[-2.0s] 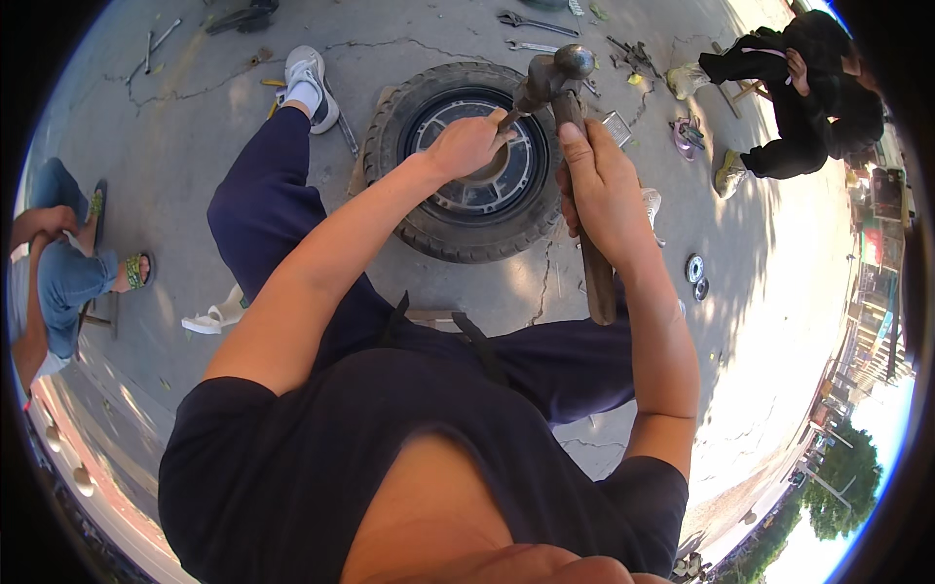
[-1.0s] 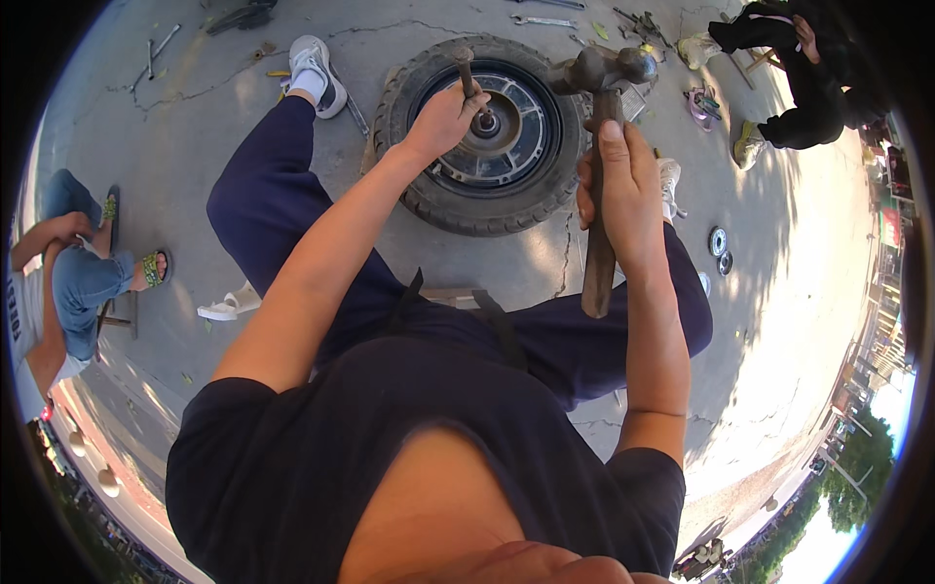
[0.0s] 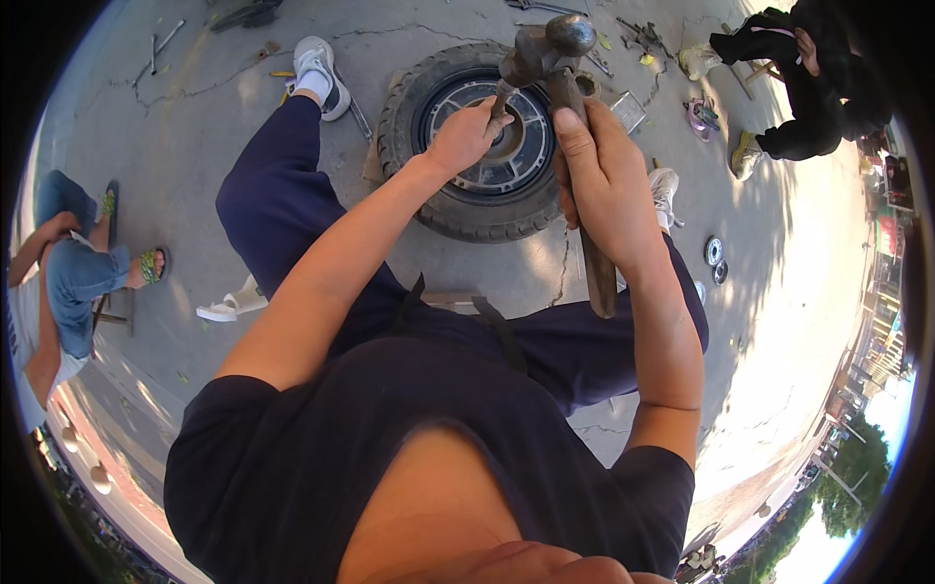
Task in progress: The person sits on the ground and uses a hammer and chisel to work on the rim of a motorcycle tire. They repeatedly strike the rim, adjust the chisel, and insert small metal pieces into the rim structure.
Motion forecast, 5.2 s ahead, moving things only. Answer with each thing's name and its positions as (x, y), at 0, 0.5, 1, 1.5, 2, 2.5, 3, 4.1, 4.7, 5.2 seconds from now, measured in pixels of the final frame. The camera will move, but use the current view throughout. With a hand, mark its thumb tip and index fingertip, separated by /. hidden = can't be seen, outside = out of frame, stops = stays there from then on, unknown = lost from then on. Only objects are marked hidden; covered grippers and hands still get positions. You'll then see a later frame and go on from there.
ball-peen hammer with wooden handle: (570, 109) (614, 84) (575, 99) (630, 96) (607, 136) (552, 78) (583, 83) (598, 140) (607, 66) (594, 79)
steel chisel: (500, 105) (511, 105) (511, 101) (505, 100) (480, 80) (505, 96) (508, 93) (512, 105) (511, 102) (507, 96)
left hand: (507, 119)/(500, 111) (518, 120)/(508, 109) (518, 119)/(508, 108) (509, 118)/(499, 113) (496, 94)/(489, 95) (514, 106)/(503, 95) (512, 108)/(502, 104) (519, 122)/(510, 118) (519, 118)/(509, 120) (517, 114)/(515, 117)
right hand: (562, 114)/(559, 125) (605, 101)/(604, 87) (573, 98)/(575, 129) (633, 96)/(618, 128) (607, 136)/(595, 165) (550, 80)/(560, 106) (580, 85)/(589, 110) (595, 137)/(577, 158) (609, 63)/(598, 98) (593, 83)/(591, 109)

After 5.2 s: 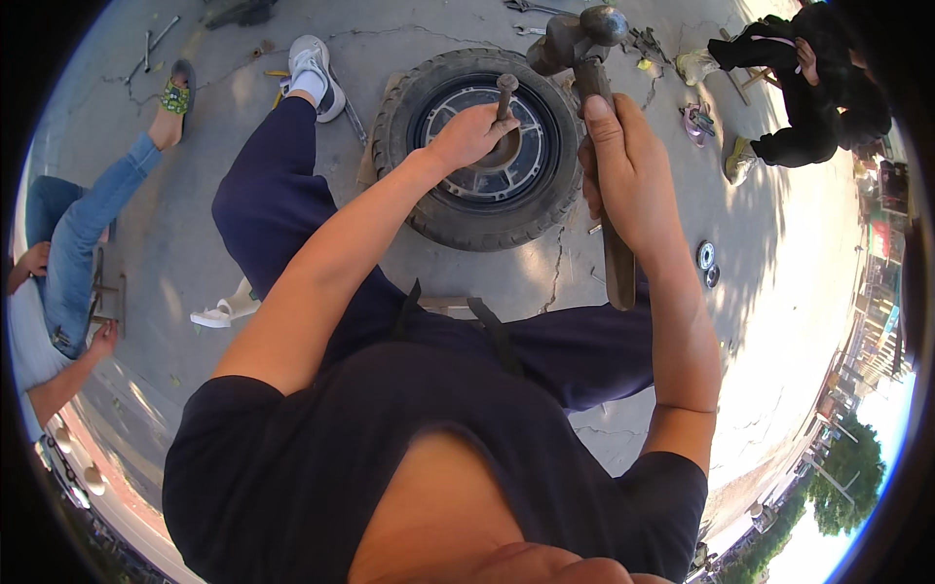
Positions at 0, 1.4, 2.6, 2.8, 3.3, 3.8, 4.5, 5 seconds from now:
ball-peen hammer with wooden handle: (596, 102) (569, 254) (563, 240) (562, 247) (536, 271) stops
steel chisel: (503, 104) (458, 292) stops
left hand: (513, 122)/(510, 125) (464, 201)/(459, 197) (460, 174)/(457, 104) (457, 173)/(457, 108) (474, 183)/(468, 120) (487, 182)/(482, 118) (300, 69)/(287, 62) (291, 118)/(283, 108)
right hand: (594, 102)/(590, 126) (564, 236)/(574, 242) (572, 211)/(570, 210) (580, 221)/(579, 219) (592, 208)/(592, 207) (581, 191)/(591, 184) (525, 150)/(537, 136) (546, 162)/(555, 148)

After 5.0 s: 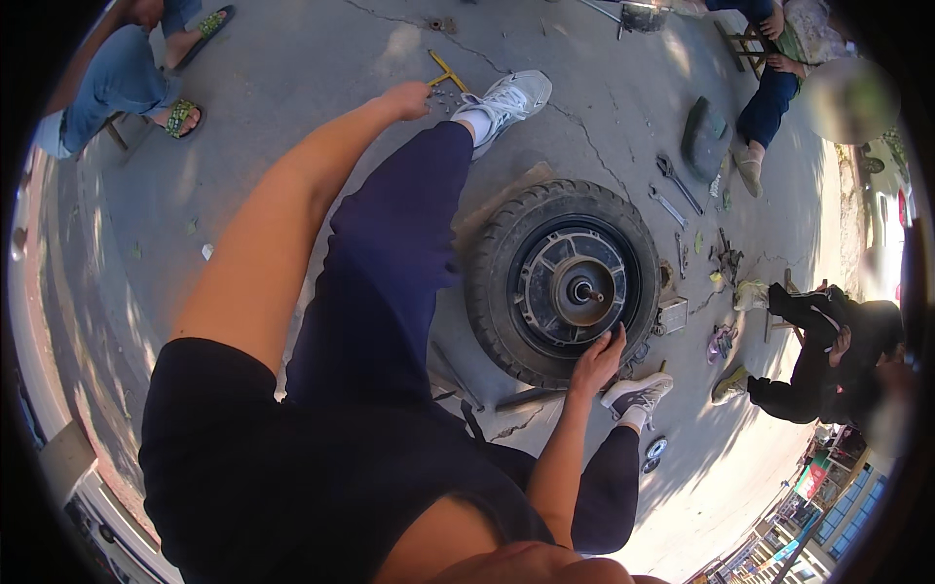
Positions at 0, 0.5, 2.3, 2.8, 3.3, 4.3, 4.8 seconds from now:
left hand: (427, 113)/(425, 97) (430, 106)/(430, 91) (463, 108)/(461, 99) (459, 104)/(465, 95) (453, 101)/(458, 93) (462, 110)/(453, 106) (457, 110)/(455, 106)
right hand: (609, 332)/(620, 323) (603, 352)/(610, 346) unknown

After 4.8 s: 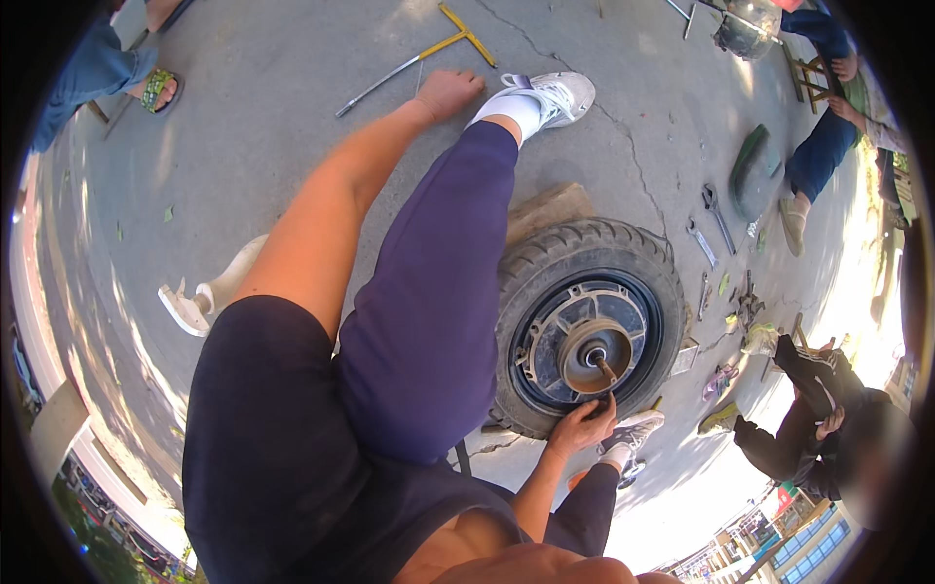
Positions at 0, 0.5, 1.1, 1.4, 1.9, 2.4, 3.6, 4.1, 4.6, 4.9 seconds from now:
handful of small metal bolts: (462, 95) (441, 78) (447, 79) (425, 80) (421, 85) (384, 83) (486, 414) (495, 399) stops
left hand: (475, 90)/(474, 85) (452, 46)/(450, 61) (465, 80)/(447, 72) (437, 55)/(441, 66) (438, 90)/(425, 85) (390, 45)/(391, 63) (513, 407)/(512, 404) (518, 394)/(514, 395) stops
right hand: (594, 402)/(611, 394) (596, 403)/(611, 395) (597, 403)/(611, 395) (597, 402)/(612, 394) (593, 394)/(609, 385) (594, 391)/(608, 384) (507, 416)/(507, 408) (560, 398)/(565, 396) stops

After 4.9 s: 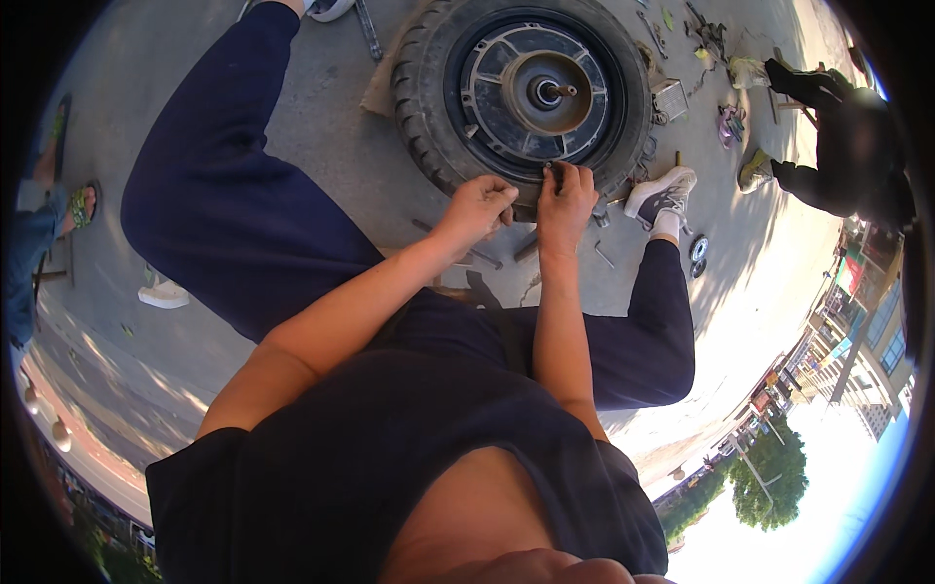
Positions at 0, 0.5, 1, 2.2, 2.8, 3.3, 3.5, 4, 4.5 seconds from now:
left hand: (515, 189)/(513, 196) (513, 187)/(513, 194) (492, 160)/(526, 181) (489, 161)/(522, 188) (490, 165)/(521, 190) unknown
right hand: (549, 168)/(557, 165) (548, 164)/(553, 165) (539, 196)/(545, 186) (594, 147)/(598, 141) (592, 142)/(595, 139) (592, 146)/(595, 137) (594, 152)/(594, 140) (590, 146)/(594, 139) (593, 141)/(599, 137)

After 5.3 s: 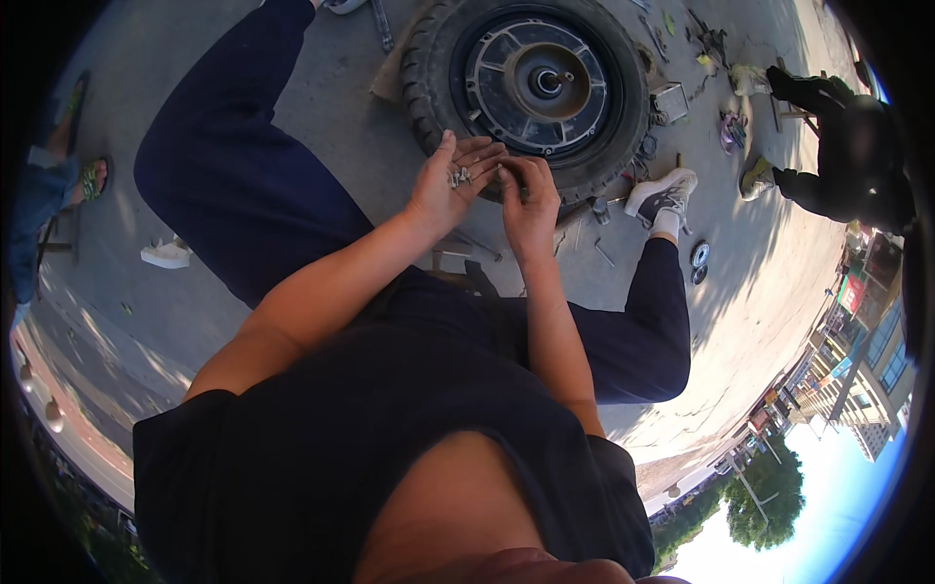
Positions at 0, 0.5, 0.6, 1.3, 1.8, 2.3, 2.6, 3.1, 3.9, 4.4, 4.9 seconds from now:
handful of small metal bolts: (460, 177) (447, 169) (450, 170) (452, 166) (453, 174) (440, 162) (448, 163) (451, 169) (429, 154) stops
left hand: (443, 129)/(485, 139) (427, 128)/(463, 142) (429, 129)/(464, 143) (434, 125)/(470, 135) (433, 129)/(477, 136) (446, 125)/(459, 142) (449, 126)/(462, 143) (452, 129)/(464, 146) (429, 116)/(439, 130) (422, 112)/(433, 126) (421, 110)/(433, 124)
right hand: (502, 173)/(503, 163) (504, 141)/(504, 135) (503, 141)/(504, 135) (502, 138)/(506, 131) (472, 178)/(472, 163) (498, 110)/(499, 100) (484, 91)/(484, 87) (481, 96)/(480, 93) (459, 86)/(461, 80) (452, 76)/(456, 70) (448, 78)/(451, 70)

